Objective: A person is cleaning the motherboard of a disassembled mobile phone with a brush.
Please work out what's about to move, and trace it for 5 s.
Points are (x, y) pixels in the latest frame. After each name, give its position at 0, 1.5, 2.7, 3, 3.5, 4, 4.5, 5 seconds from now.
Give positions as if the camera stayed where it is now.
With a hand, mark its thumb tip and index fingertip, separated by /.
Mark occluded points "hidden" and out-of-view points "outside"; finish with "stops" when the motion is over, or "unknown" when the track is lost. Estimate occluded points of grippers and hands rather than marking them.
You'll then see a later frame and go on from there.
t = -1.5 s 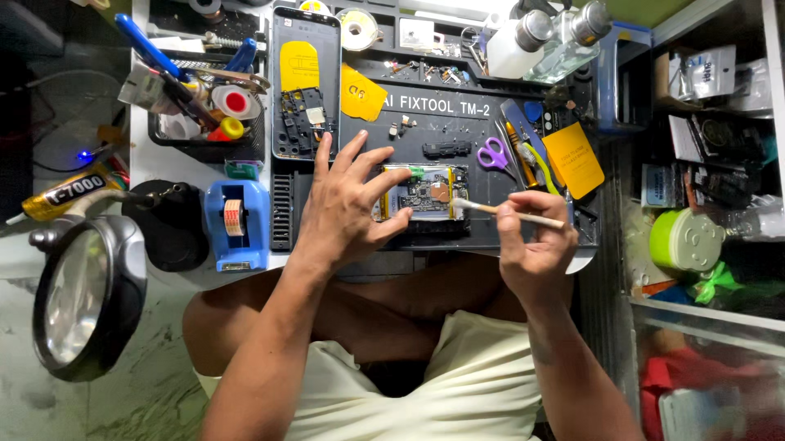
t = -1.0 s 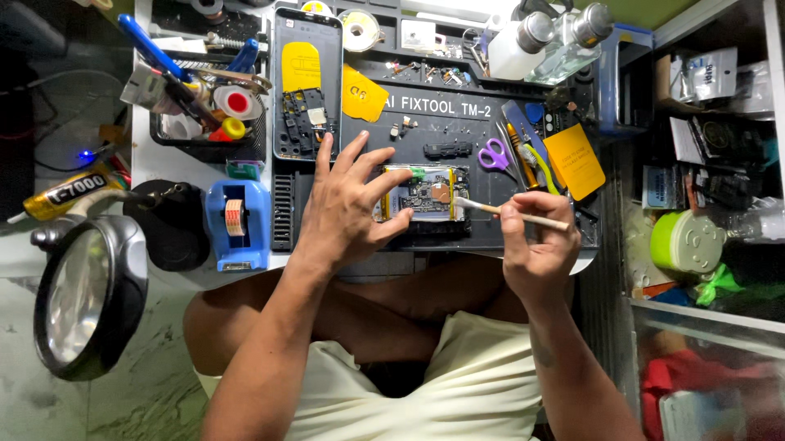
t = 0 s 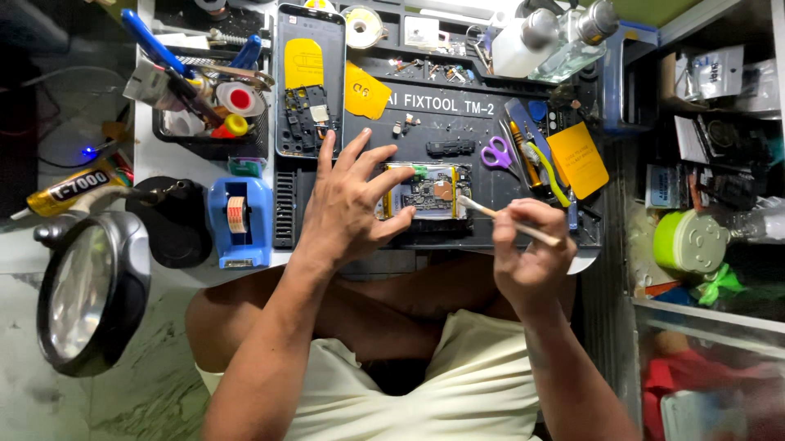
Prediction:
wooden-handled small brush: (509, 220) (494, 217) (512, 187) (509, 185) (506, 187) (509, 187) (505, 186) (503, 184)
right hand: (504, 212)/(514, 210) (491, 211)/(500, 208) (510, 182)/(516, 180) (508, 178)/(511, 178) (500, 180)/(505, 182) (501, 181)/(507, 180) (495, 178)/(499, 180) (493, 177)/(497, 179)

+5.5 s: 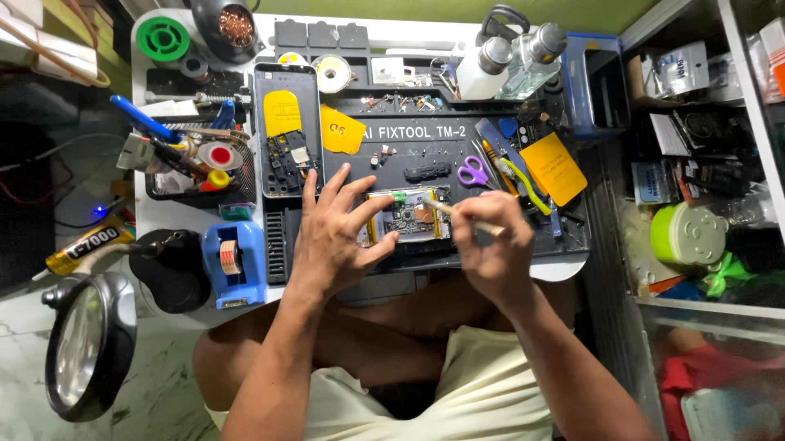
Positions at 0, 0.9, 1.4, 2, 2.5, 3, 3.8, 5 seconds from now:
wooden-handled small brush: (470, 218) (447, 232) (442, 236) (440, 238) (437, 242) (436, 245) (446, 243) (431, 237)
right hand: (454, 212)/(458, 215) (435, 233)/(439, 232) (431, 242)/(432, 239) (428, 242)/(428, 239) (424, 246)/(426, 243) (425, 247)/(428, 246) (434, 247)/(435, 247) (425, 245)/(424, 243)

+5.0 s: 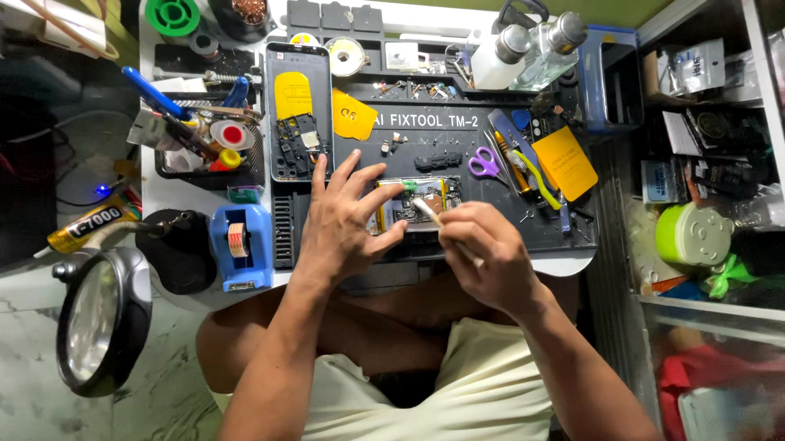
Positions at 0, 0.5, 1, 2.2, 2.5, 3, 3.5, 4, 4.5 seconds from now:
wooden-handled small brush: (444, 229) (449, 229) (470, 231) (482, 223) (495, 221) (491, 223) (492, 225) (493, 224) (482, 226)
right hand: (438, 237)/(437, 235) (445, 234)/(442, 235) (454, 228)/(462, 228) (481, 217)/(489, 215) (497, 212)/(505, 211) (493, 214)/(503, 213) (492, 217)/(503, 215) (481, 218)/(487, 219) (470, 224)/(476, 227)

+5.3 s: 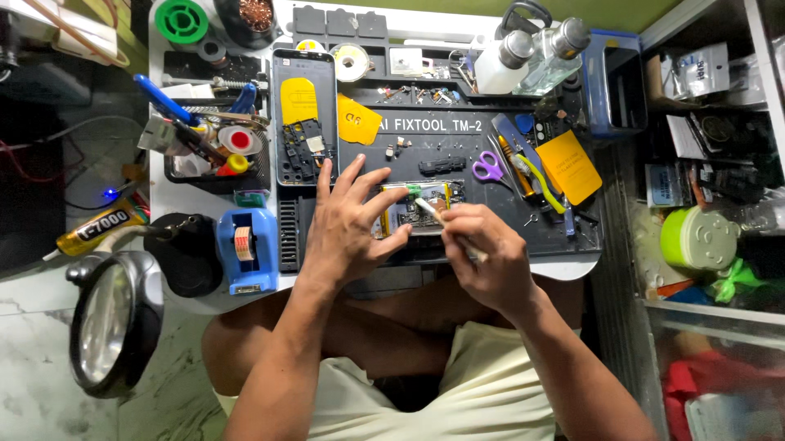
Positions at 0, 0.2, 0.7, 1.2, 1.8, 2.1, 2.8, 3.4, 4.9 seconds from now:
wooden-handled small brush: (448, 227) (469, 226) (478, 207) (470, 211) (475, 208) (478, 206) (447, 223) (470, 210) (469, 219)
right hand: (441, 231)/(444, 232) (453, 221)/(459, 224) (472, 201)/(481, 203) (471, 203)/(478, 206) (471, 200)/(479, 202) (483, 201)/(490, 201) (439, 225)/(442, 227) (461, 210)/(472, 207) (461, 221)/(468, 217)

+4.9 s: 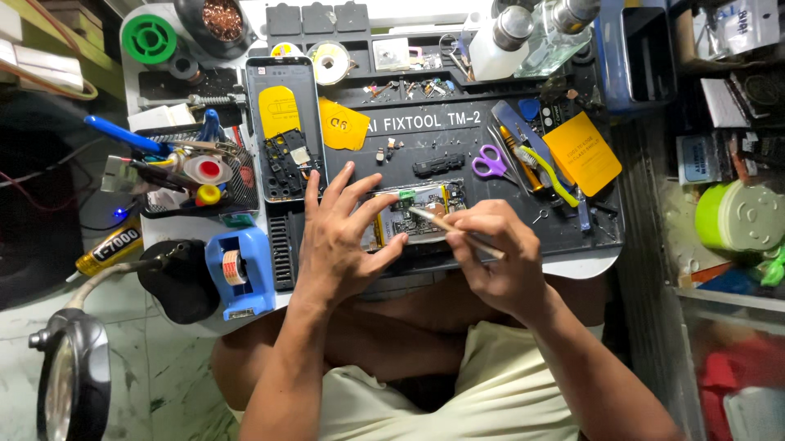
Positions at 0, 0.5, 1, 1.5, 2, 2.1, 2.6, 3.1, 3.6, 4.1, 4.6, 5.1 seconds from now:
wooden-handled small brush: (455, 232) (460, 226) (478, 228) (516, 216) (531, 202) (532, 200) (533, 203) (529, 204) stops
phone motherboard: (418, 216) (418, 216) (418, 216) (418, 216) (417, 215) (413, 213) (371, 145) (349, 137) (369, 130) (381, 127) (387, 127) (390, 126)
left hand: (407, 237)/(395, 199) (407, 239)/(396, 199) (417, 237)/(400, 202) (409, 242)/(399, 205) (400, 224)/(407, 209) (396, 223)/(403, 208) (346, 154)/(352, 139) (320, 148)/(322, 136) (339, 123)/(347, 111) (353, 115)/(361, 107) (355, 115)/(366, 110) (357, 110)/(365, 107)
right hand: (447, 234)/(454, 229) (457, 225)/(468, 218) (473, 225)/(486, 220) (515, 210)/(524, 207) (537, 195)/(539, 196) (542, 193)/(544, 194) (540, 195)/(542, 195) (534, 197)/(539, 196) stops

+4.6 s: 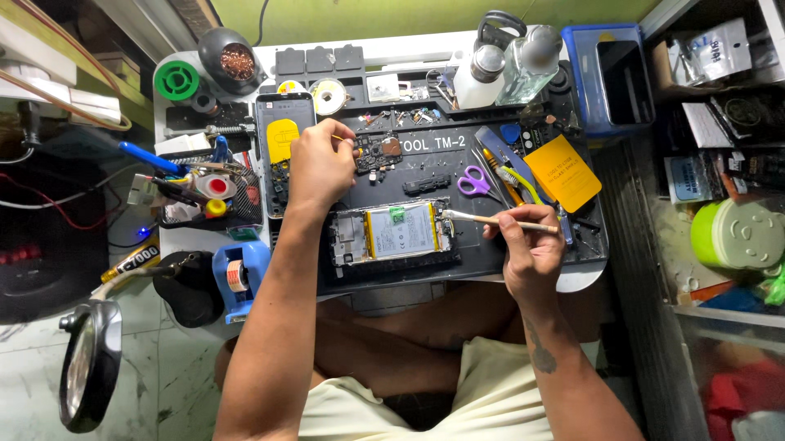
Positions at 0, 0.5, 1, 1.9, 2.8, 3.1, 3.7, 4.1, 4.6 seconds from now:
left hand: (346, 143)/(356, 139) (349, 139)/(357, 136) (372, 166)/(368, 170) (340, 219)/(333, 245) (431, 245)/(424, 227) (442, 259)/(443, 216) (440, 252)/(437, 214) stops
right hand: (503, 215)/(509, 213) (503, 215)/(507, 214) (509, 213)/(511, 215) (524, 213)/(517, 214) (517, 217)/(511, 217) (519, 216)/(513, 216) (508, 215)/(503, 218) (512, 214)/(506, 216) (495, 214)/(511, 213)

